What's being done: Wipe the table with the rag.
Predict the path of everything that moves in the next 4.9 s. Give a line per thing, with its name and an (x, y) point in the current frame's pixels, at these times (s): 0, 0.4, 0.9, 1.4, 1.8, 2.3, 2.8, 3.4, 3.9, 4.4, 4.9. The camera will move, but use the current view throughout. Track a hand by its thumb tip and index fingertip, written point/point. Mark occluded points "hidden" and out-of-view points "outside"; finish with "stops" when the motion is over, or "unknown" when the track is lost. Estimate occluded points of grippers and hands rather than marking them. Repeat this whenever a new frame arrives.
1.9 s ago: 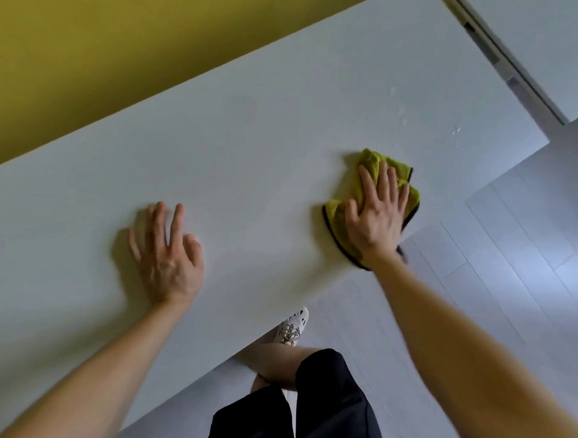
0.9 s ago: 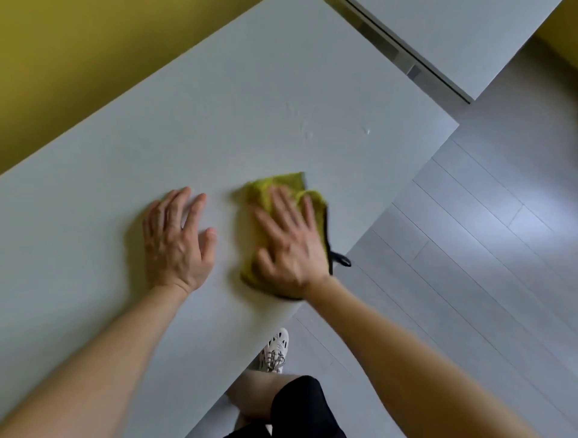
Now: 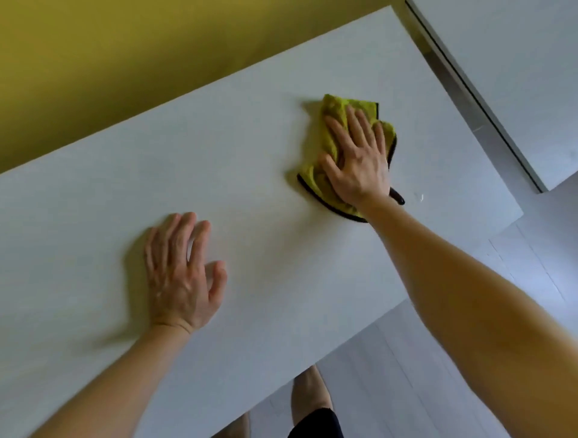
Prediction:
yellow-green rag with black trim: (350, 158) (300, 184) (279, 166) (259, 140) (206, 170) (178, 172) (212, 147) (308, 107) (331, 89) (339, 95) (370, 64)
left hand: (214, 255)/(199, 222) (216, 258)/(201, 224) (206, 255)/(165, 224) (206, 251)/(165, 221) (205, 254)/(166, 225) (205, 253)/(165, 227) (208, 260)/(188, 215) (298, 215)/(256, 123) (293, 215)/(255, 119) stops
right hand: (321, 153)/(329, 116) (287, 203)/(269, 166) (266, 186)/(242, 155) (234, 155)/(218, 119) (197, 195)/(162, 168) (164, 197)/(132, 163) (183, 165)/(173, 128) (283, 118)/(274, 73) (306, 97)/(300, 60) (315, 101)/(310, 67) (336, 62)/(342, 40)

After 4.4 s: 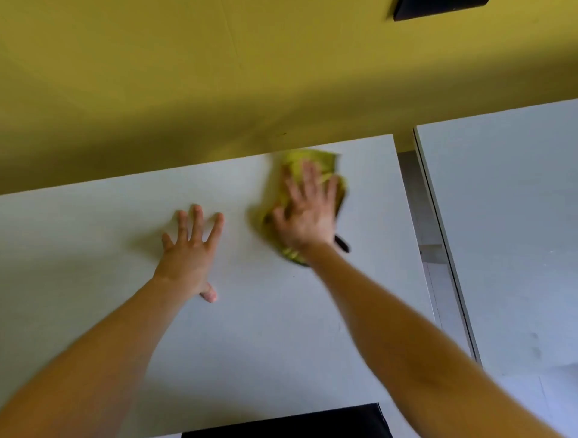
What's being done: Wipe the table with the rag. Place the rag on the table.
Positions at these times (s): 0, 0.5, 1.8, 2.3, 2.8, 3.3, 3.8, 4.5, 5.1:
yellow-green rag with black trim: (305, 206) (345, 187) (288, 252) (278, 276) (324, 256) (334, 261) (313, 238) (324, 252) (358, 212)
left hand: (221, 299)/(217, 208) (221, 297)/(219, 210) (222, 298)/(218, 209) (219, 298)/(218, 209) (217, 294)/(228, 224) (297, 239)/(289, 238) (279, 220)/(268, 215) (288, 310)/(260, 220) (286, 325)/(258, 231)
right hand: (278, 207)/(289, 173) (310, 179)/(330, 156) (264, 262)/(261, 230) (257, 292)/(248, 259) (327, 249)/(336, 224) (339, 220)/(332, 217) (340, 195)/(330, 169) (308, 245)/(309, 209) (319, 206)/(343, 170)

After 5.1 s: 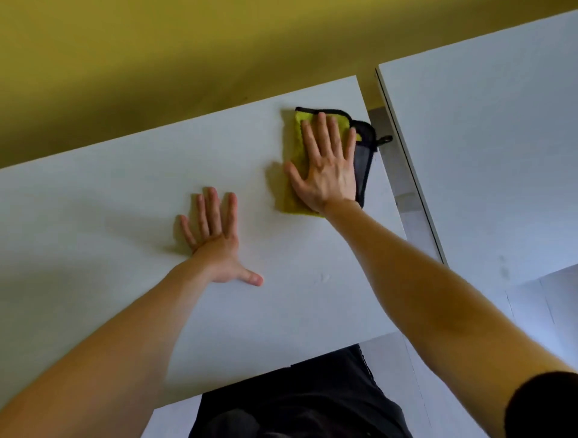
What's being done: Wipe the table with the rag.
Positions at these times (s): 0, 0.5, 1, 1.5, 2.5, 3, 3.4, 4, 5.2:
yellow-green rag with black trim: (327, 163) (340, 159) (361, 188) (371, 252) (304, 308) (331, 311) (393, 300) (389, 283) (349, 146)
left hand: (269, 284)/(227, 195) (269, 286)/(227, 195) (269, 287)/(228, 195) (257, 299)/(230, 197) (248, 331)/(251, 236) (248, 328)/(251, 235) (249, 325)/(251, 233) (316, 173)/(303, 140) (310, 176)/(300, 143)
right hand: (287, 160)/(307, 120) (307, 153)/(328, 117) (331, 180)/(346, 143) (336, 242)/(365, 210) (277, 304)/(307, 271) (310, 309)/(344, 281) (375, 291)/(403, 266) (386, 267)/(413, 251) (355, 125)/(365, 134)

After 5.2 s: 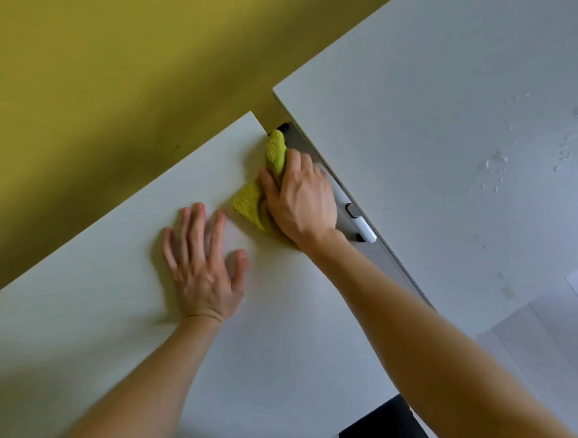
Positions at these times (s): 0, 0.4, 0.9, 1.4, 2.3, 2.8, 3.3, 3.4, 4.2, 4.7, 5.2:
yellow-green rag with black trim: (273, 191) (255, 164) (262, 179) (269, 189) (298, 226) (361, 314) (388, 351) (383, 363) (355, 389) (305, 435) (312, 429)
left hand: (237, 246)/(213, 211) (238, 244)/(214, 209) (236, 242)/(212, 209) (235, 244)/(210, 210) (233, 243)/(211, 210) (250, 255)/(247, 239) (310, 355)/(322, 326) (308, 354)/(322, 326) (296, 372)/(311, 343) (256, 413)/(280, 379) (256, 414)/(279, 378)
right hand: (268, 169)/(289, 169) (242, 141)/(265, 135) (252, 158)/(275, 153) (257, 169)/(280, 164) (292, 209)/(312, 208) (360, 289)/(374, 291) (392, 342)/(417, 335) (366, 360)/(417, 359) (349, 383)/(405, 382) (337, 428)/(344, 413) (308, 421)/(358, 424)

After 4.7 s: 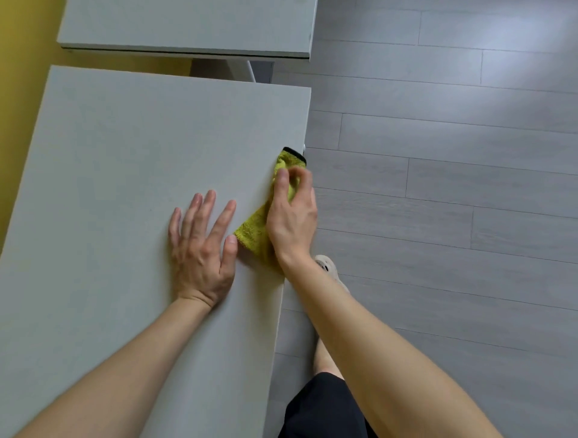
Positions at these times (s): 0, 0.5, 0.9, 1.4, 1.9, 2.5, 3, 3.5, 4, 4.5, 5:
yellow-green rag with black trim: (275, 210) (285, 210) (284, 195) (284, 189) (288, 156) (286, 182) (277, 231) (255, 400) outside (261, 383) outside
left hand: (229, 231)/(228, 199) (229, 232)/(229, 200) (231, 232)/(228, 200) (232, 232)/(228, 199) (231, 231)/(228, 198) (231, 233)/(229, 198) (229, 235)/(224, 225) outside/(204, 405) outside/(201, 418) outside/(202, 419) outside
right hand: (278, 171)/(284, 168) (274, 204)/(306, 171) (282, 185)/(302, 154) (281, 174)/(303, 142) (286, 143)/(306, 112) (280, 171)/(302, 140) (273, 219)/(297, 185) (246, 384)/(260, 344) outside (250, 382)/(266, 345) outside

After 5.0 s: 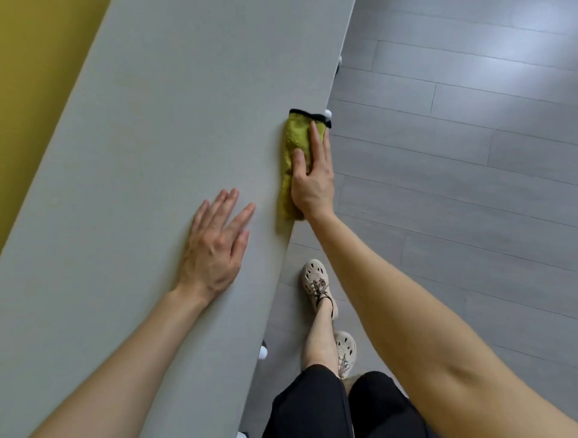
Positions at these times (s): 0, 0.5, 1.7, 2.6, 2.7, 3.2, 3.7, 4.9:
yellow-green rag with black trim: (303, 164) (266, 305) outside (241, 377) (238, 399) outside outside outside
left hand: (243, 225)/(248, 198) (220, 287)/(227, 258) (206, 341)/(213, 320) (172, 437)/(175, 403) outside/(175, 407) outside/(180, 422) outside outside
right hand: (295, 147)/(310, 119) (258, 289)/(274, 256) (218, 416)/(238, 377) (232, 372)/(253, 337) (226, 395)/(248, 360) outside/(245, 404) outside/(237, 425) outside

